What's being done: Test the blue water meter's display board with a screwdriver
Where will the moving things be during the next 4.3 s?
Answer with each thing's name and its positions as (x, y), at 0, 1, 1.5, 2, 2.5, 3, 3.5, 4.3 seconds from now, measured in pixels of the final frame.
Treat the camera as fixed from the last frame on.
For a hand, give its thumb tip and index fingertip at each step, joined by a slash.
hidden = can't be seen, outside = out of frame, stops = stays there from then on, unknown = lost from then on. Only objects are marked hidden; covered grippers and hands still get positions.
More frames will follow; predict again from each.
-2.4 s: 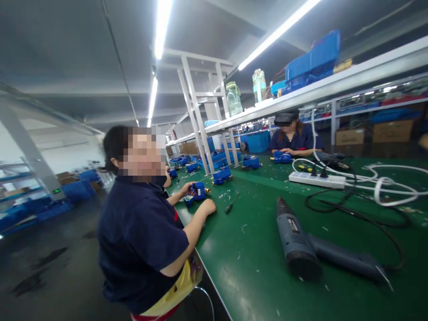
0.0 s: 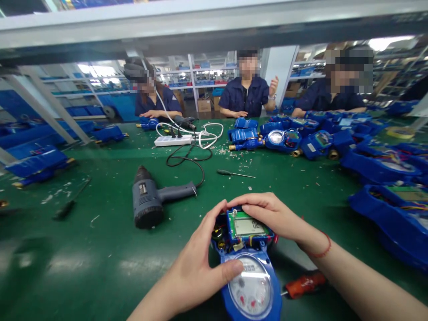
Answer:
left hand: (241, 258)/(223, 204) (232, 243)/(232, 206) (234, 245)/(226, 200) (236, 245)/(232, 199) (232, 251)/(232, 208) (232, 244)/(234, 207) (231, 248)/(220, 206) (238, 274)/(253, 283)
right hand: (241, 208)/(227, 209) (252, 251)/(240, 206) (257, 238)/(248, 202) (249, 241)/(241, 207) (248, 243)/(241, 209) (250, 244)/(242, 209) (258, 242)/(251, 205) (258, 240)/(253, 203)

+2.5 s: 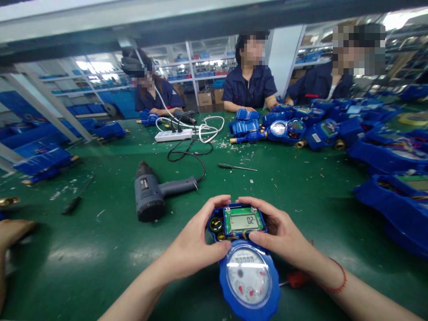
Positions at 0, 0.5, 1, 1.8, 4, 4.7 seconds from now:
green LCD display board in blue holder: (243, 220) (244, 221) (251, 219) (253, 217) (239, 208) (247, 213)
left hand: (232, 242)/(232, 200) (232, 236)/(235, 199) (231, 239)/(220, 199) (238, 265)/(252, 273) (244, 218)/(239, 206) (253, 235)/(241, 199)
right hand: (248, 235)/(241, 201) (249, 236)/(242, 201) (258, 234)/(251, 197) (258, 232)/(253, 195) (241, 228)/(238, 196) (252, 227)/(247, 195)

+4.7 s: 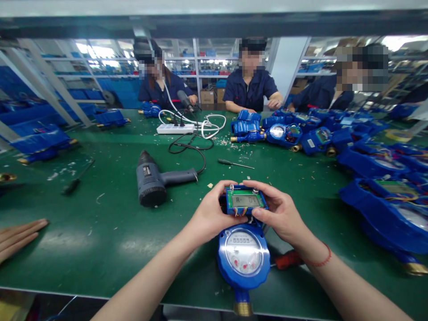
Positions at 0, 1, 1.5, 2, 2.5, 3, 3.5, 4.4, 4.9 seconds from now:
blue water meter: (242, 243) (236, 223) (237, 220) (238, 217) (236, 237) (243, 243) (244, 241) (240, 223) (248, 204)
green LCD display board in blue holder: (245, 200) (249, 215) (244, 213) (240, 211) (237, 208) (243, 210) (243, 211) (238, 215) (240, 213)
left hand: (248, 220)/(239, 189) (245, 244)/(231, 199) unknown
right hand: (250, 210)/(246, 183) (263, 237)/(255, 211) unknown

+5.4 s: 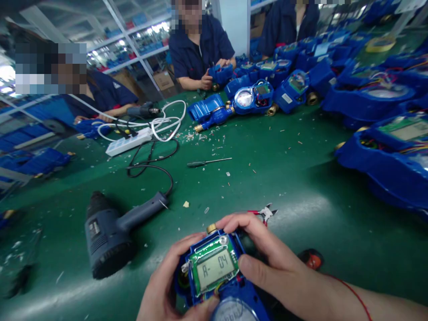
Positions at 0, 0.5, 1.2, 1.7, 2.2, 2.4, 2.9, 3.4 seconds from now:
blue water meter: (221, 289) (222, 300) (227, 310) (227, 307) (219, 313) (213, 319) outside outside
green LCD display board in blue holder: (215, 267) (213, 267) (216, 263) (217, 262) (213, 264) (214, 267) (214, 276) (212, 276)
left hand: (216, 286)/(202, 242) (217, 288)/(203, 240) (225, 301)/(206, 241) outside/(201, 242) outside/(195, 243) (209, 313)/(182, 245) (205, 311)/(174, 259) (202, 299)/(193, 235)
right hand: (237, 252)/(226, 232) (236, 275)/(215, 237) (217, 274)/(202, 239) (223, 266)/(208, 233) (216, 276)/(204, 241) (217, 274)/(211, 241) (216, 282)/(214, 246) (222, 297)/(213, 250)

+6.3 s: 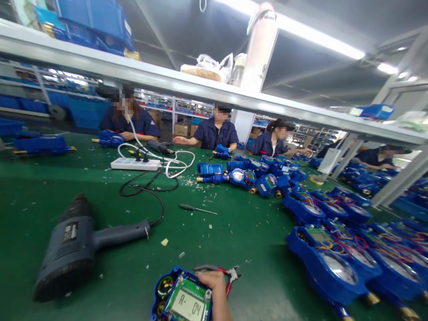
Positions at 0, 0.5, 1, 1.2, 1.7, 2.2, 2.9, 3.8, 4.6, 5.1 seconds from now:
green LCD display board in blue holder: hidden hidden (187, 303) (190, 300) (196, 290) (198, 289) (197, 289) (200, 282) (196, 297) (196, 301)

